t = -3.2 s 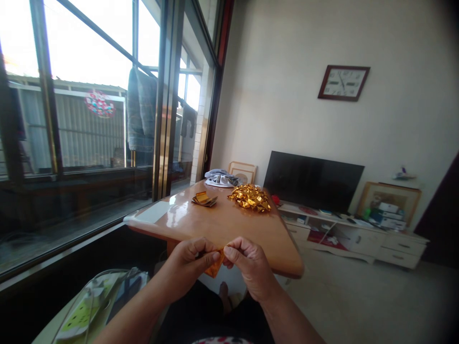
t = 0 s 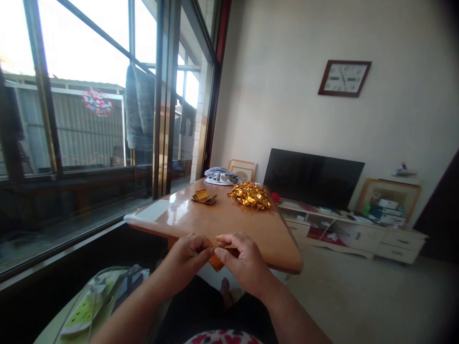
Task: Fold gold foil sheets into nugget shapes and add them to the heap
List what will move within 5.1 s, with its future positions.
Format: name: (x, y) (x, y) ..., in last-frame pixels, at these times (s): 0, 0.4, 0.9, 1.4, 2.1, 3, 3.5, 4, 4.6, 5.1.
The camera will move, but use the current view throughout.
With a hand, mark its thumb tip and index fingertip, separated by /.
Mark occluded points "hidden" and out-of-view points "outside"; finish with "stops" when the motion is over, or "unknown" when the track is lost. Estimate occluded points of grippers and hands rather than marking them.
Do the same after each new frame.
folded gold foil sheet: (217, 258) (220, 260) (218, 261) (221, 257) (215, 254) (203, 253) (206, 263) (208, 264) (208, 254) (206, 251)
right hand: (222, 250)/(220, 244) (224, 247)/(222, 256) (224, 248)/(221, 257) (226, 244)/(224, 255) (221, 242)/(219, 252) (214, 245)/(212, 253) (205, 249)/(206, 256) (207, 249)/(210, 257) (211, 243)/(210, 250) (211, 246)/(210, 251)

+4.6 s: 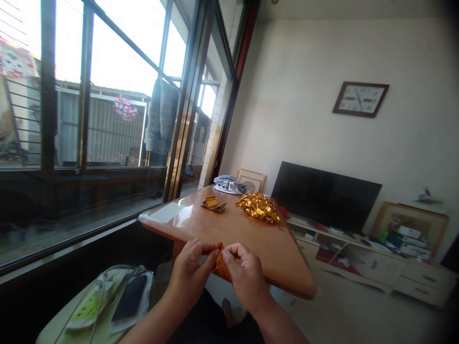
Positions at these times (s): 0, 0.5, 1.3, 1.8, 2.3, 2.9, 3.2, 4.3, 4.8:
folded gold foil sheet: (222, 263) (220, 260) (219, 255) (219, 251) (219, 251) (222, 267) (224, 261) (221, 254) (223, 251)
left hand: (218, 252)/(218, 254) (217, 252)/(217, 254) (218, 251)/(215, 254) (219, 250)/(215, 253) (220, 251)/(217, 252) (213, 247)/(212, 248) (220, 254)/(220, 255) (219, 248)/(213, 242) (226, 250)/(222, 250)

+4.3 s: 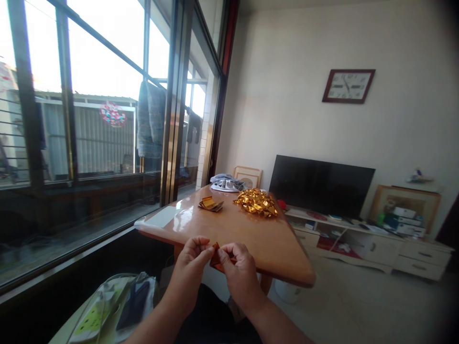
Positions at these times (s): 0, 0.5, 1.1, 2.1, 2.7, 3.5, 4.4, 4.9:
folded gold foil sheet: (216, 254) (218, 251) (220, 247) (224, 266) (223, 274) (225, 276) (224, 259) (225, 270)
left hand: (214, 248)/(207, 243) (220, 250)/(217, 250) (223, 248)/(219, 249) (221, 246)/(221, 247) (224, 253)/(222, 257) (222, 250)/(221, 257) (215, 243)/(214, 250) (227, 257)/(221, 267)
right hand: (222, 251)/(220, 257) (223, 252)/(222, 258) (225, 251)/(225, 259) (228, 252)/(226, 258) (226, 257)/(225, 262) (225, 259)/(227, 265) (236, 255)/(238, 261) (233, 261)/(235, 266)

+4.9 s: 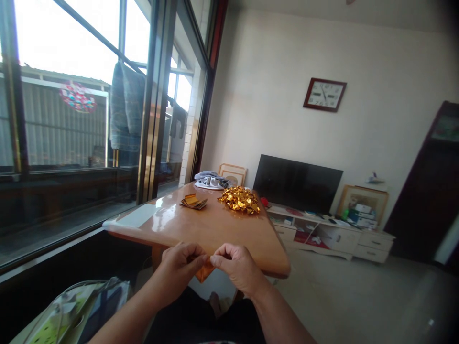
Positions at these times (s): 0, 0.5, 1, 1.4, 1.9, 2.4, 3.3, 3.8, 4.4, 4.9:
folded gold foil sheet: (205, 269) (205, 274) (205, 269) (204, 273) (206, 258) (209, 252) (211, 253) (209, 261) (208, 262) (211, 255)
left hand: (208, 256)/(202, 267) (211, 261)/(205, 268) (211, 257)/(205, 268) (212, 257)/(207, 266) (208, 252)/(205, 255) (210, 252)/(208, 257) stops
right hand: (214, 259)/(216, 264) (215, 258)/(218, 267) (219, 249)/(217, 261) (217, 251)/(216, 262) (215, 253)/(211, 254) (215, 250)/(213, 250) (218, 250)/(217, 252) (220, 246)/(218, 245) (218, 249)/(216, 251) (218, 250)/(217, 254)

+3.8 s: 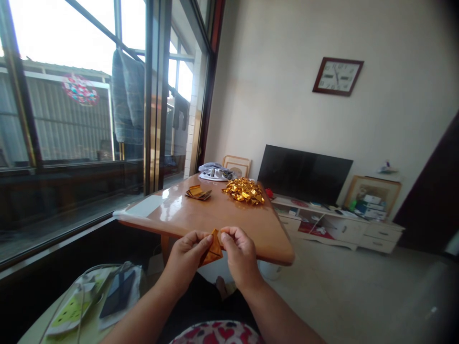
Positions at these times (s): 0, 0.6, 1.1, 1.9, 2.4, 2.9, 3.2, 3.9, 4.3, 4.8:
folded gold foil sheet: (213, 248) (212, 249) (215, 243) (215, 246) (213, 244) (215, 239) (217, 239) (215, 247) (214, 252) (214, 258)

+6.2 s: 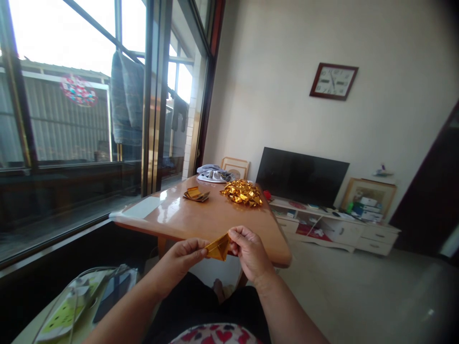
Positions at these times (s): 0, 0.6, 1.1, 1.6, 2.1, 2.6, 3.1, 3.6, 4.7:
folded gold foil sheet: (218, 248) (217, 245) (215, 242) (210, 243) (211, 241) stops
left hand: (211, 251)/(215, 253) (207, 245)/(210, 245) (203, 241)/(205, 243) (205, 238)/(204, 240) (203, 241)/(203, 241) (203, 241)/(202, 236) (202, 238)/(199, 228) (205, 241)/(202, 231) (204, 242)/(202, 232)
right hand: (231, 233)/(231, 238) (231, 232)/(232, 237) (230, 236)/(228, 236) (220, 241)/(222, 239) (219, 243)/(219, 239) (218, 242)/(214, 235) stops

